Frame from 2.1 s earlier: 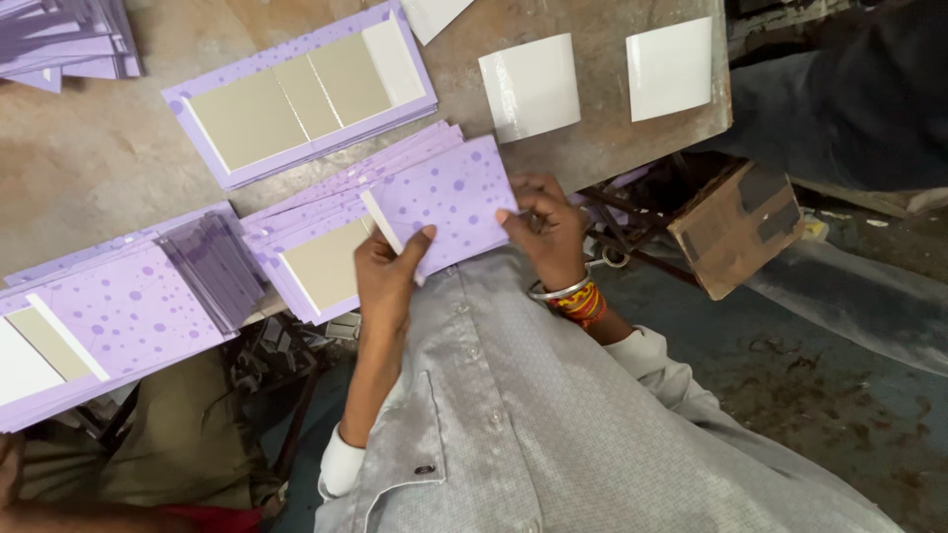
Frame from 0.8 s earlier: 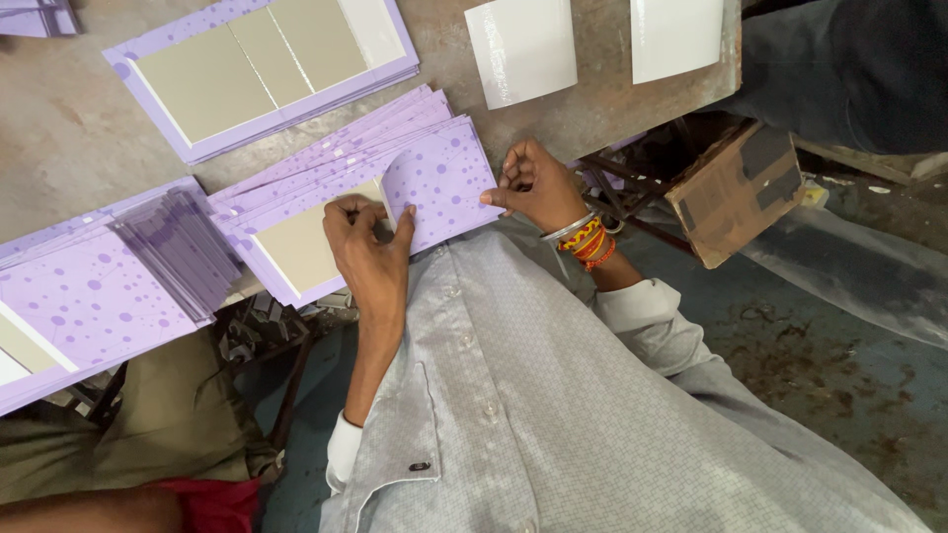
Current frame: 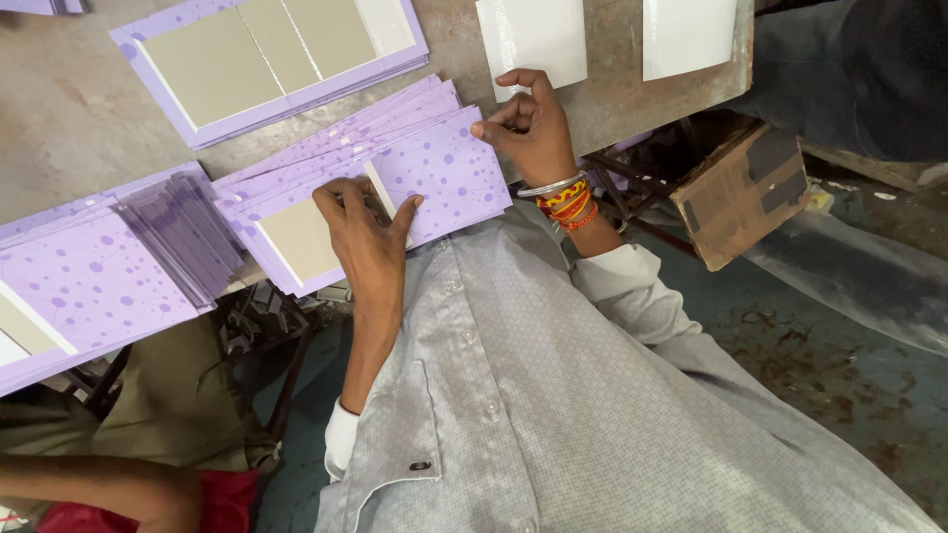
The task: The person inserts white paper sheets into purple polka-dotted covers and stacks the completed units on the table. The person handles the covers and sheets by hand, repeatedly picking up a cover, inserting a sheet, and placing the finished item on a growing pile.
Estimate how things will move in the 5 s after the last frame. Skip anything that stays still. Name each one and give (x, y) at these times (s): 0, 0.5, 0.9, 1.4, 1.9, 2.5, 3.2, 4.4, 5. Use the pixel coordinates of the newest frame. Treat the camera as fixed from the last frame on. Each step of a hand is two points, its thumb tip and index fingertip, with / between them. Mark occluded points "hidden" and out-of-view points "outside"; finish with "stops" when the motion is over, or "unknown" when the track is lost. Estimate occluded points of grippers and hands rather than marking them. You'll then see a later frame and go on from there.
long purple cover with board panels: (270, 52) (270, 52) (270, 52) (270, 52) (270, 52) (268, 57) (252, 54) (414, 180) (409, 188)
left hand: (420, 202)/(369, 185) (419, 202)/(345, 163) (418, 213)/(347, 156) (415, 213)/(351, 156) (417, 216)/(350, 158) (401, 219)/(353, 160) (417, 214)/(358, 145) (284, 254)/(229, 224) (324, 234)/(248, 218)
right hand: (476, 128)/(501, 81) (534, 216)/(542, 151) (494, 187)/(498, 113) (493, 183)/(494, 111) (492, 137)/(496, 78) (406, 30)/outside (410, 2)/outside (555, 153)/(595, 73) outside

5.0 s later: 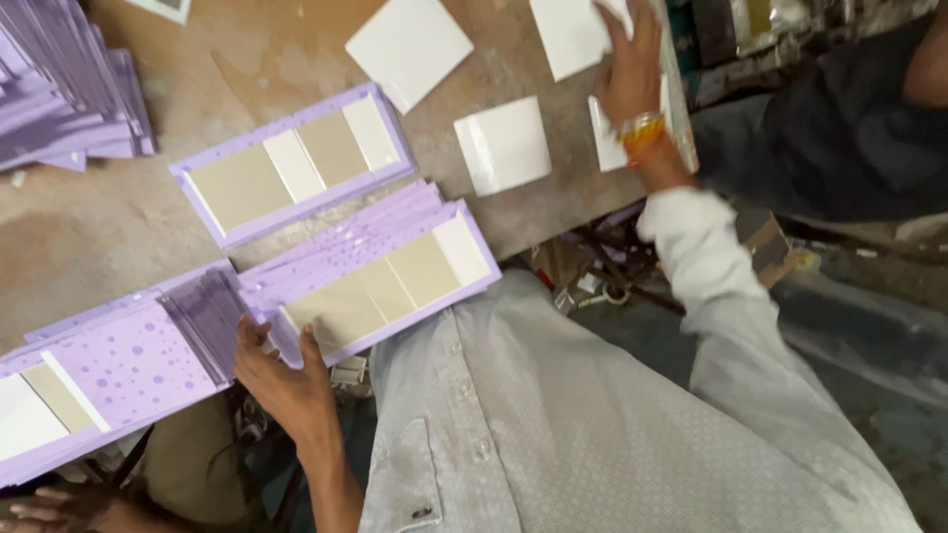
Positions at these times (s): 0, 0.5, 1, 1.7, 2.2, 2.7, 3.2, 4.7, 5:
purple dotted sheet with white back: hidden hidden (436, 46) (410, 320) (413, 307) (415, 303) (414, 305) (408, 322) (408, 322)
long purple cover with board panels: (385, 287) (370, 279) (352, 306) (360, 342) (362, 332) (362, 329) (363, 330) (346, 349) (346, 349)
left hand: (312, 329)/(246, 320) (340, 339)/(287, 341) (408, 311)/(338, 264) (401, 316)/(390, 316) (400, 312)/(383, 314) (399, 313)/(380, 313) (402, 310)/(372, 307) (314, 331)/(288, 331) (309, 325)/(283, 324)

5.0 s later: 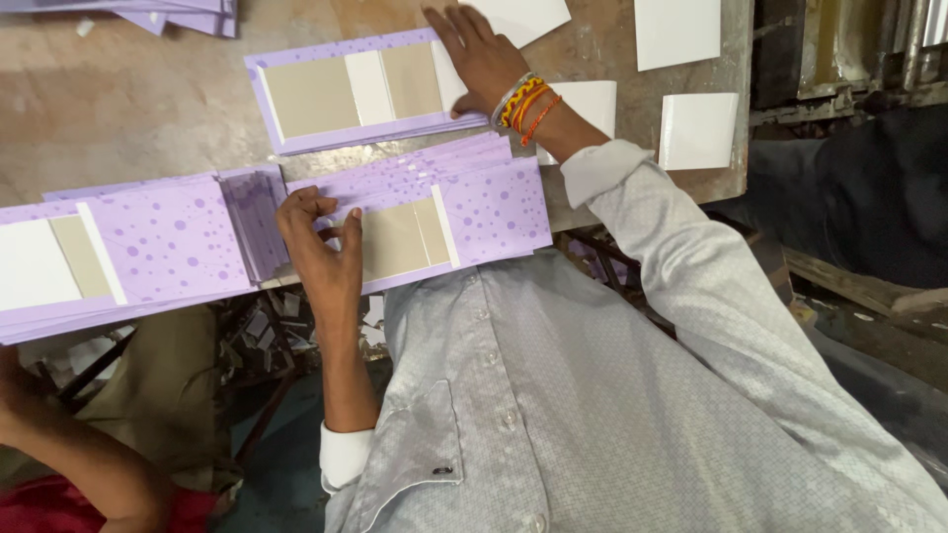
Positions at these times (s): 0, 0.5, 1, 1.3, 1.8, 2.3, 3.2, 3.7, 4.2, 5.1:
purple dotted sheet with white back: (698, 130) (698, 130) (698, 130) (698, 130) (698, 130) (698, 130) (698, 130) (705, 132) (722, 201) (490, 218)
long purple cover with board panels: (367, 89) (367, 89) (362, 77) (349, 77) (427, 138) (446, 223) (439, 223) (455, 215) (452, 218) (425, 237)
left hand: (358, 215)/(332, 206) (352, 218)/(316, 195) (358, 203)/(329, 184) (346, 202)/(313, 179) (327, 189)/(238, 156) (368, 281)/(295, 238) (353, 261)/(293, 229) (390, 226)/(343, 190) (505, 256)/(487, 205) (465, 239)/(454, 230)
right hand: (454, 113)/(433, 6) (465, 99)/(430, 7) (458, 101)/(425, 1) (445, 54)/outside (590, 79)/(639, 26) (531, 168)/(562, 125) (742, 146)/(745, 93) (763, 155)/(755, 127) (791, 200)/(793, 178) (532, 215)/(548, 214)

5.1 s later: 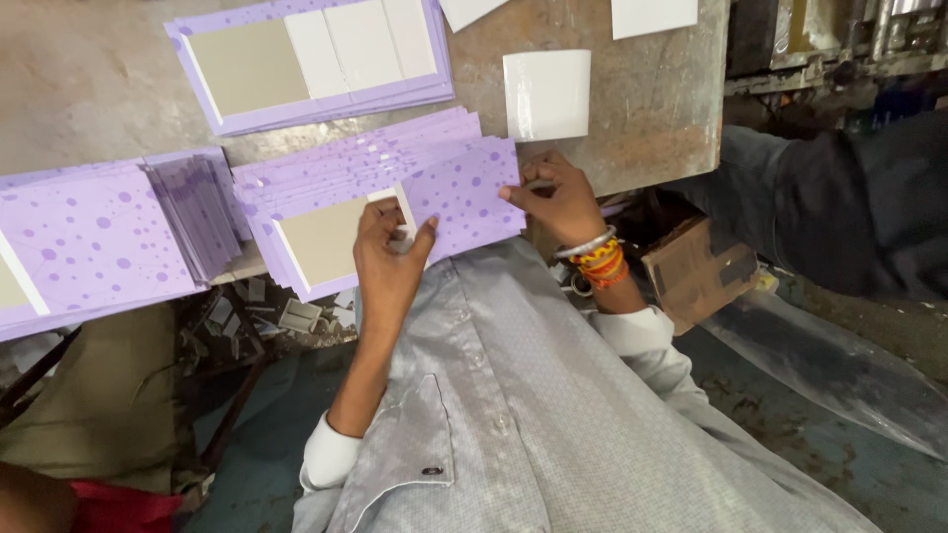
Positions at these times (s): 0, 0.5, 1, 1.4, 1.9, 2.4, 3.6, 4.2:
purple dotted sheet with white back: (459, 200) (456, 195) (459, 186) (466, 182) (474, 182) (477, 178) (475, 211) (475, 211)
long purple cover with board panels: (388, 224) (391, 214) (401, 199) (411, 193) (421, 192) (422, 191) (401, 235) (401, 235)
long purple cover with board panels: (311, 55) (311, 55) (311, 55) (311, 55) (311, 55) (311, 55) (332, 59) (367, 115)
left hand: (433, 223)/(422, 214) (426, 222)/(409, 222) (425, 219)/(403, 217) (425, 217)/(402, 216) (429, 218)/(403, 220) (431, 218)/(400, 211) (323, 183)/(275, 153) (277, 190)/(171, 159)
right hand: (503, 195)/(520, 193) (492, 200)/(512, 200) (489, 195)/(512, 176) (490, 194)/(513, 171) (489, 159)/(517, 122) (492, 153)/(519, 116) (428, 72)/(461, 27) (517, 135)/(566, 55)

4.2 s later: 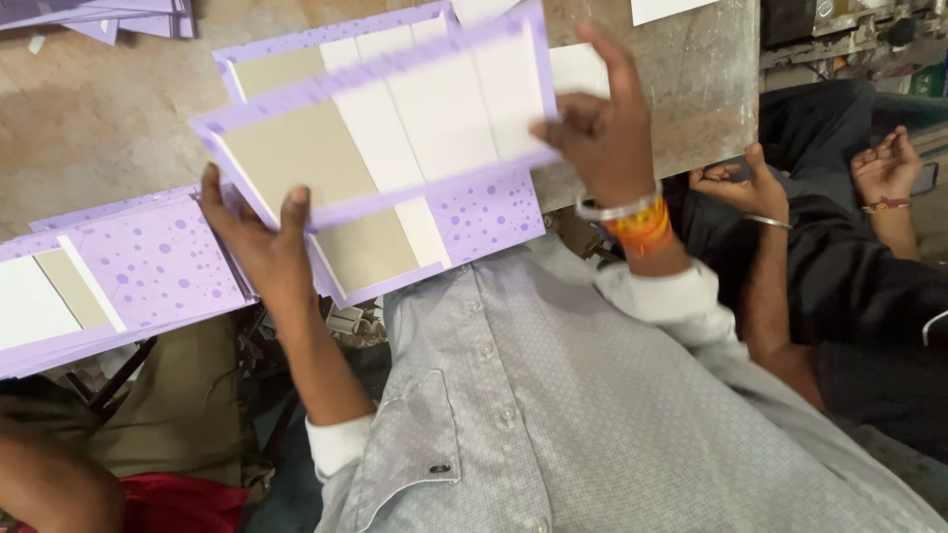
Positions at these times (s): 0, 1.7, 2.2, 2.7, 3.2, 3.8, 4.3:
purple dotted sheet with white back: hidden hidden (532, 178) (489, 223) (476, 219) stops
long purple cover with board panels: (378, 123) (429, 218) (417, 259) (417, 259) (415, 247) (418, 243) (421, 241)
left hand: (302, 198)/(207, 175) (424, 210)/(378, 178) (483, 218)/(481, 211) (456, 244)/(437, 237) (445, 250)/(426, 255) stops

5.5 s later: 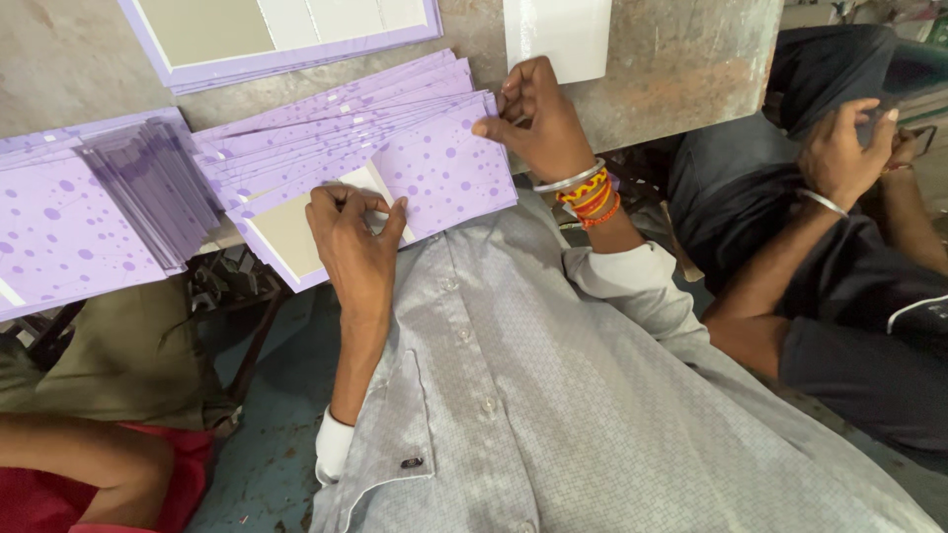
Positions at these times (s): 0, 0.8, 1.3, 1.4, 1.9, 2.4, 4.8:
purple dotted sheet with white back: (443, 170) (437, 167) (437, 169) (441, 171) (475, 198) (545, 278) hidden
long purple cover with board panels: (373, 197) (372, 195) (370, 198) (372, 201) (399, 232) (485, 301) hidden
long purple cover with board panels: (281, 21) (281, 21) (281, 21) (281, 21) (334, 15) (454, 132) (379, 205)
left hand: (404, 208)/(384, 212) (406, 208)/(361, 195) (406, 205)/(346, 183) (404, 206)/(352, 183) (404, 209)/(380, 199) (473, 267)/(449, 252) (332, 221)/(286, 195)
right hand: (474, 128)/(509, 88) (479, 152)/(509, 94) (491, 133)/(524, 50) (476, 40)/outside (447, 29)/outside (539, 112)/(581, 31) outside

